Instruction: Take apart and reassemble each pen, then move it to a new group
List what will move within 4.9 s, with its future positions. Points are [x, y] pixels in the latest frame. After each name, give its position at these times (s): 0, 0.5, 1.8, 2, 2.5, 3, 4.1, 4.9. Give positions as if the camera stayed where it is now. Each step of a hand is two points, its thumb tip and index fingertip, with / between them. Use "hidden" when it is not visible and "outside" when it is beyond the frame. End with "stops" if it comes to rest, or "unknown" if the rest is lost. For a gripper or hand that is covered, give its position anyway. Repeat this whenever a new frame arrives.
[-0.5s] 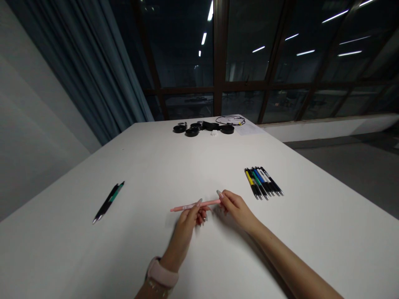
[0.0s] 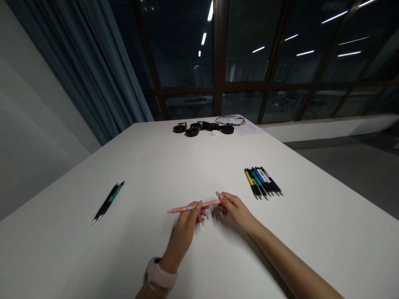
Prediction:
pink pen: [195, 206] [194, 207] [242, 182] [248, 181] [247, 180] [247, 181] [250, 184] [250, 184]
green and black pen: [113, 197] [113, 197] [113, 197] [113, 197] [113, 197] [113, 197] [109, 199] [125, 196]
left hand: [203, 201]/[206, 213] [198, 198]/[196, 221] [165, 190]/[166, 208] [160, 190]/[161, 206] [158, 190]/[157, 207] [156, 190]/[154, 206] [103, 205]/[101, 210] [121, 204]/[114, 212]
right hand: [218, 193]/[222, 209] [218, 194]/[224, 209] [247, 188]/[250, 193] [249, 189]/[254, 195] [250, 184]/[253, 194] [251, 189]/[253, 189] [246, 175]/[252, 188] [244, 176]/[250, 189]

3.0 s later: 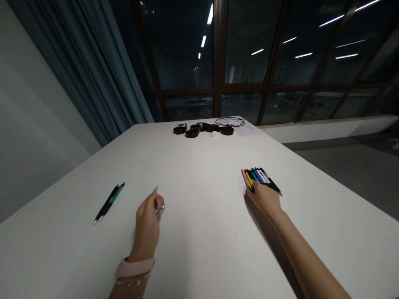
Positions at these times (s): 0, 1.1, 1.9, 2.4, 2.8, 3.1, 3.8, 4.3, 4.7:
green and black pen: [113, 199] [112, 200] [127, 196] [199, 198] [206, 200] [206, 200] [200, 193] [190, 197] [186, 199]
left hand: [158, 190]/[156, 206] [105, 205]/[103, 210] [123, 205]/[116, 213] [195, 205]/[193, 209] [200, 204]/[197, 212] [180, 198]/[179, 209] [198, 201]/[202, 204] [205, 201]/[206, 204] [200, 199]/[202, 206]
right hand: [251, 189]/[253, 190] [246, 176]/[251, 188] [244, 176]/[249, 189] [236, 181]/[242, 194] [226, 191]/[232, 203] [201, 213]/[211, 214] [210, 194]/[211, 216] [206, 201]/[209, 222] [205, 207]/[205, 201]

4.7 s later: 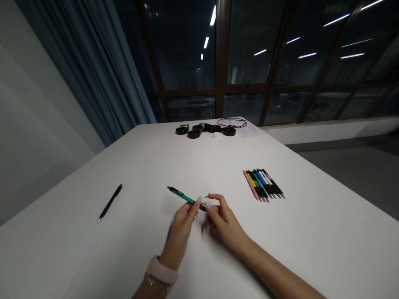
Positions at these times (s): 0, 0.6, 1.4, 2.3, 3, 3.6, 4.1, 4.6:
green and black pen: [188, 199] [188, 199] [189, 201] [160, 196] [190, 202] [196, 205] [198, 201] [200, 200]
left hand: [202, 200]/[203, 206] [202, 200]/[203, 208] [204, 201]/[204, 209] [172, 192]/[176, 195] [196, 201]/[189, 217] [198, 207]/[195, 221] [201, 205]/[197, 215] [204, 203]/[198, 214]
right hand: [206, 207]/[206, 201] [206, 205]/[205, 200] [208, 202]/[204, 202] [213, 200]/[215, 206] [219, 201]/[219, 202] [218, 204]/[217, 205] [213, 210]/[213, 211] [211, 212]/[210, 213]

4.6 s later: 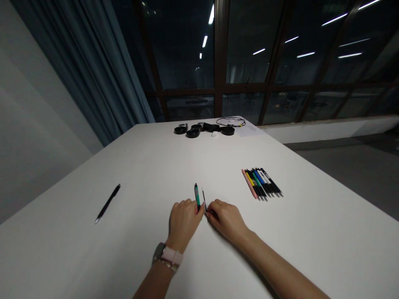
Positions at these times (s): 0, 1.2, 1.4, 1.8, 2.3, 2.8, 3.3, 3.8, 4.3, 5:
green and black pen: [198, 200] [199, 202] [199, 202] [199, 202] [199, 202] [192, 198] [181, 193] [176, 191] [167, 192] [169, 191]
thin black ink refill: [204, 200] [205, 203] [205, 203] [205, 203] [205, 203] [197, 201] [196, 202] [194, 202] [200, 202] [199, 202]
left hand: [202, 203]/[197, 214] [146, 195]/[145, 209] [147, 195]/[146, 209] [148, 195]/[147, 210] [198, 202]/[193, 211] [194, 202]/[191, 212] [182, 196]/[180, 208] [181, 190]/[183, 199] [174, 189]/[178, 196] [182, 191]/[184, 196]
right hand: [210, 212]/[208, 213] [240, 183]/[237, 178] [239, 183]/[236, 178] [239, 184]/[236, 178] [223, 199]/[217, 187] [207, 212]/[199, 199] [197, 216]/[195, 202] [196, 214]/[191, 204] [212, 215]/[203, 206] [213, 211]/[204, 207]

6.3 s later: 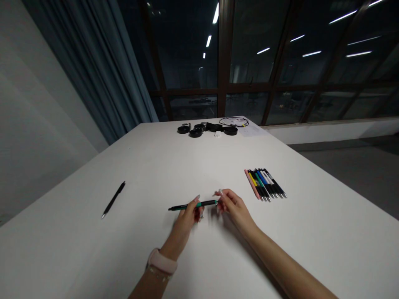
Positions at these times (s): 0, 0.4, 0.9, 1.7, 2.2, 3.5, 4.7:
green and black pen: [193, 205] [187, 203] [182, 202] [182, 202] [183, 203] [188, 204] [192, 208]
thin black ink refill: [214, 197] [211, 196] [206, 194] [206, 195] [208, 196] hidden hidden
left hand: [201, 196]/[200, 210] [194, 193]/[192, 209] [188, 194]/[185, 202] [187, 194]/[184, 203] [188, 194]/[186, 204] [194, 195]/[193, 211] [198, 198]/[202, 217]
right hand: [220, 192]/[216, 196] [211, 206]/[217, 202] [214, 203]/[218, 205] [221, 206]/[219, 210] [218, 194]/[216, 199] [214, 201]/[211, 197] [215, 196]/[217, 212]

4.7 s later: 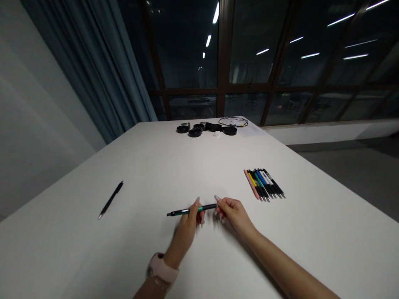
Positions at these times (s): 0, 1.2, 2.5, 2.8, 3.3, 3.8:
green and black pen: [192, 209] [194, 210] [194, 211] [192, 209] [193, 211] [200, 203]

